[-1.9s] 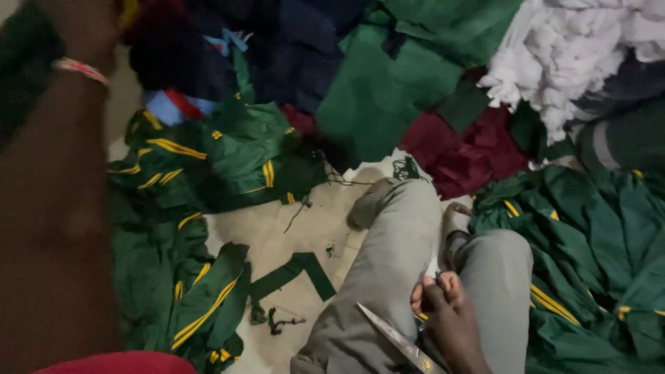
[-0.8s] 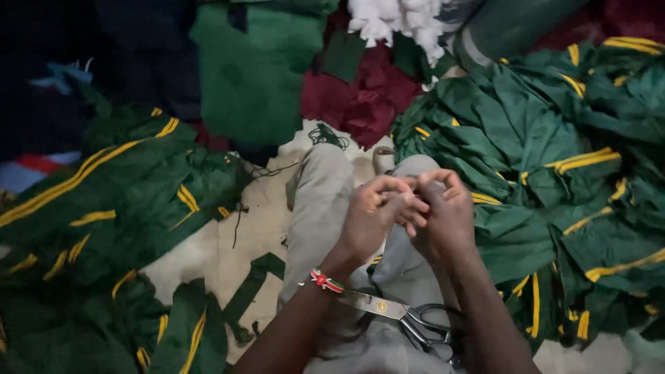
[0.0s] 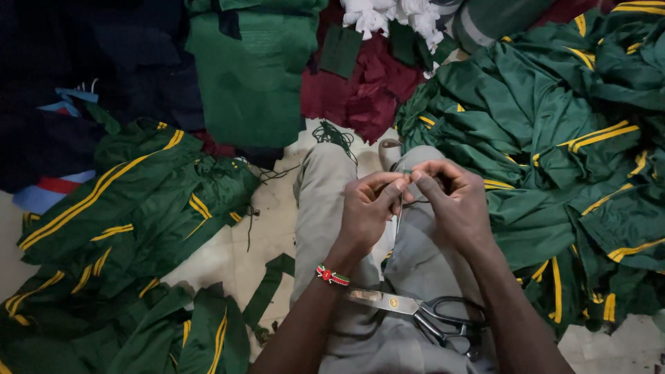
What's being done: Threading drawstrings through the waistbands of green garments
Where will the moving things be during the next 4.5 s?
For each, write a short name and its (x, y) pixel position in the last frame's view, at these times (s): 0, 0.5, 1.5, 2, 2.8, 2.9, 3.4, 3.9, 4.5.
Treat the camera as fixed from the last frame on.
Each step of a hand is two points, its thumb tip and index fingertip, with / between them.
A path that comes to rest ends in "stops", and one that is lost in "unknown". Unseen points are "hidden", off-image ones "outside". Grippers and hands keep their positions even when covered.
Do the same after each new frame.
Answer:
green track trousers with yellow stripes: (572, 135) (572, 135) (572, 135) (572, 135) (572, 135) (572, 135) (572, 135) outside (586, 88)
dark green drawstring: (418, 202) (422, 204) (422, 206) (421, 204) (440, 187) (463, 197) (491, 234) (442, 234) (439, 217)
thin pale threading tool: (399, 213) (403, 214) (409, 191) (414, 197) (393, 188) (431, 187) (602, 178) outside outside
left hand: (404, 180)/(409, 177) (409, 184)/(416, 182) (412, 188)/(417, 183) (420, 189)/(415, 179) (415, 191)/(419, 189) (443, 199)/(447, 197) (491, 223)/(474, 219) (459, 205)/(453, 210) (523, 120)/(533, 60)
right hand: (414, 172)/(413, 168) (418, 174)/(416, 170) (417, 181)/(420, 173) (424, 182)/(421, 185) (556, 170)/(563, 156) (517, 181)/(524, 151) (609, 198)/(592, 224) outside (601, 67)/(621, 67)

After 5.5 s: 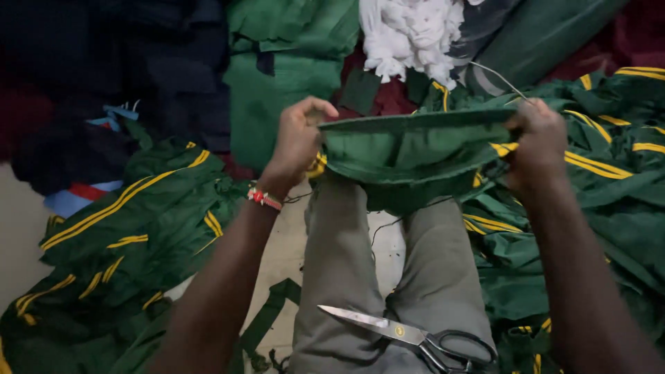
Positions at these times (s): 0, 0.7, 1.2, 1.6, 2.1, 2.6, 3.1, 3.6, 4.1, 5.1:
green track trousers with yellow stripes: (410, 156) (430, 168) (395, 221) (393, 233) (399, 243) (409, 222) (429, 214) (424, 221) (414, 221) (413, 222)
dark green drawstring: (387, 224) (379, 243) (458, 218) (460, 232) (461, 237) (411, 248) (373, 256) hidden hidden hidden
thin pale threading tool: (499, 78) (524, 43) (455, 164) (437, 185) (423, 204) hidden hidden hidden hidden hidden
left hand: (334, 133)/(335, 117) (408, 152)/(447, 111) (408, 197)/(422, 171) (418, 209)/(437, 172) (428, 220)/(454, 186) (411, 184)/(413, 178) (410, 185)/(419, 173) (420, 197)/(420, 189) (396, 182)/(376, 194) (410, 194)/(410, 185)
right hand: (514, 117)/(522, 118) (507, 107)/(521, 101) (490, 152)/(489, 180) (465, 175)/(472, 205) (437, 194)/(446, 178) (430, 170)/(433, 160) (467, 167)/(468, 173) (448, 173)/(451, 182) (464, 182)/(473, 214) (446, 172)/(452, 182)

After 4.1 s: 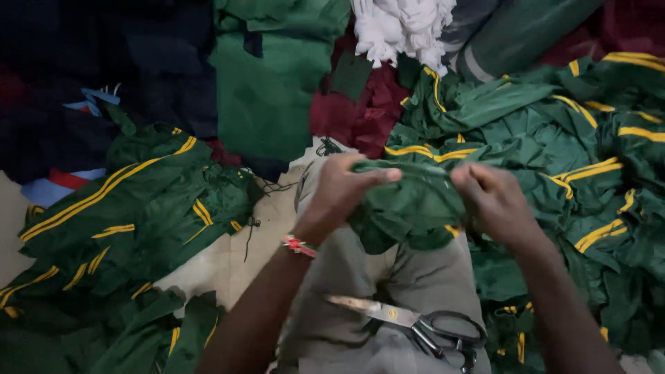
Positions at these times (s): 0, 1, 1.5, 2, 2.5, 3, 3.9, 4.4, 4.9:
green track trousers with yellow stripes: (410, 203) (411, 202) (401, 206) (403, 213) (391, 192) (410, 199) (404, 88) (422, 194) (430, 215)
dark green drawstring: hidden hidden hidden hidden hidden (374, 248) (436, 166) hidden hidden
left hand: (390, 164)/(370, 178) (405, 178)/(404, 168) (380, 190)/(389, 175) (403, 178)/(408, 173) (377, 162)/(375, 177) (412, 155)/(422, 156) (289, 30)/(272, 5) (385, 169)/(401, 155) (427, 189)/(430, 175)
right hand: (458, 164)/(466, 197) (440, 155)/(445, 165) (423, 177)/(424, 171) (416, 166)/(413, 169) (489, 169)/(481, 153) (409, 150)/(412, 136) (518, 26)/(546, 37) (472, 143)/(486, 156) (474, 164)/(486, 173)

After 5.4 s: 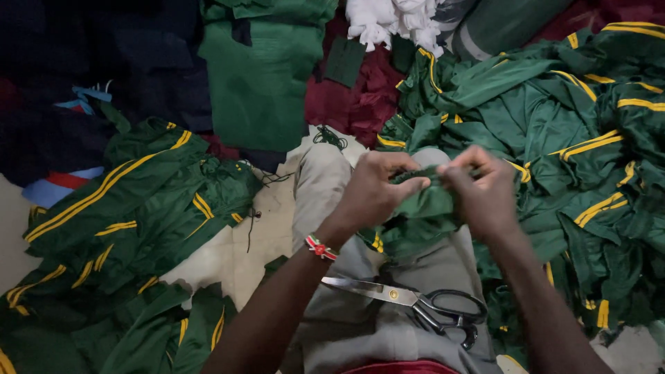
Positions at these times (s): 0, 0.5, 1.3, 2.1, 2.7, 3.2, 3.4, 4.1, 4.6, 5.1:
green track trousers with yellow stripes: (421, 213) (409, 202) (415, 200) (409, 185) (416, 188) (413, 189) (411, 197) (418, 199) (418, 179) (422, 194)
left hand: (424, 176)/(427, 172) (372, 189)/(386, 169) (422, 164)/(405, 174) (396, 157)/(396, 153) (384, 172)/(396, 156) (385, 182)/(393, 152) (391, 179)/(399, 174) (409, 155)/(390, 173) (384, 155)/(374, 170) (421, 155)/(416, 165)
right hand: (447, 162)/(448, 165) (449, 166)/(454, 169) (479, 148)/(425, 169) (413, 151)/(426, 148) (449, 145)/(456, 149) (424, 154)/(432, 147) (440, 147)/(443, 156) (457, 155)/(448, 170) (492, 149)/(497, 137) (426, 176)/(435, 146)

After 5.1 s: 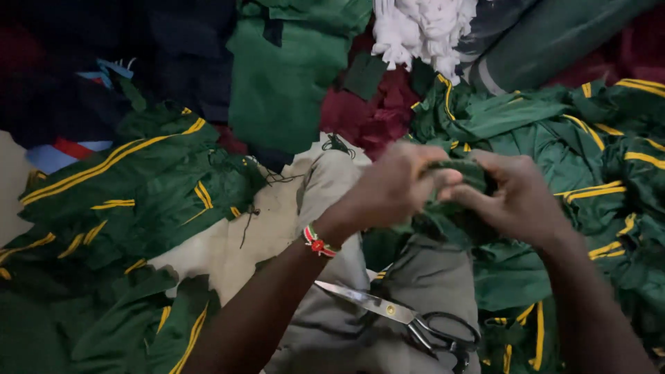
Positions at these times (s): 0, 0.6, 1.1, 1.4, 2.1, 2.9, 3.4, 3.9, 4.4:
green track trousers with yellow stripes: (442, 213) (414, 199) (414, 204) (404, 212) (420, 209) (426, 195) (413, 197) (420, 214) (417, 206)
left hand: (448, 175)/(440, 184) (404, 164)/(407, 171) (416, 169)/(414, 184) (404, 171)/(417, 169) (437, 209)/(435, 179) (347, 148)/(351, 156) (385, 181)/(399, 163) (418, 177)/(425, 169) (396, 189)/(407, 180)
right hand: (446, 196)/(459, 168) (442, 185)/(446, 190) (433, 185)/(453, 154) (413, 186)/(419, 180) (454, 181)/(464, 151) (454, 176)/(460, 169) (433, 172)/(438, 167) (433, 177)/(432, 164) (451, 169)/(448, 169)

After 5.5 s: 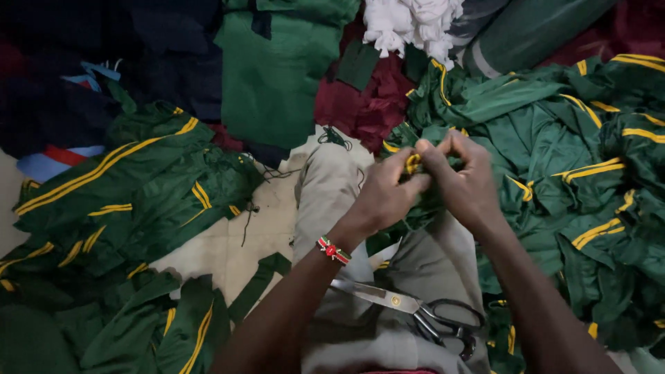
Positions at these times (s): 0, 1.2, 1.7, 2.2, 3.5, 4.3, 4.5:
green track trousers with yellow stripes: (421, 203) (419, 179) (406, 188) (421, 182) (430, 200) (428, 207) (425, 200)
left hand: (424, 167)/(419, 153) (426, 134)/(410, 175) (384, 173)/(370, 213) (426, 130)/(414, 153) (427, 159)/(425, 143) (401, 182)/(416, 159) (397, 185)/(413, 172)
right hand: (428, 143)/(439, 167) (430, 169)/(429, 142) (445, 156)/(439, 150) (450, 191)/(462, 97) (418, 162)/(428, 140) (430, 161)/(441, 153) (439, 159)/(452, 160)

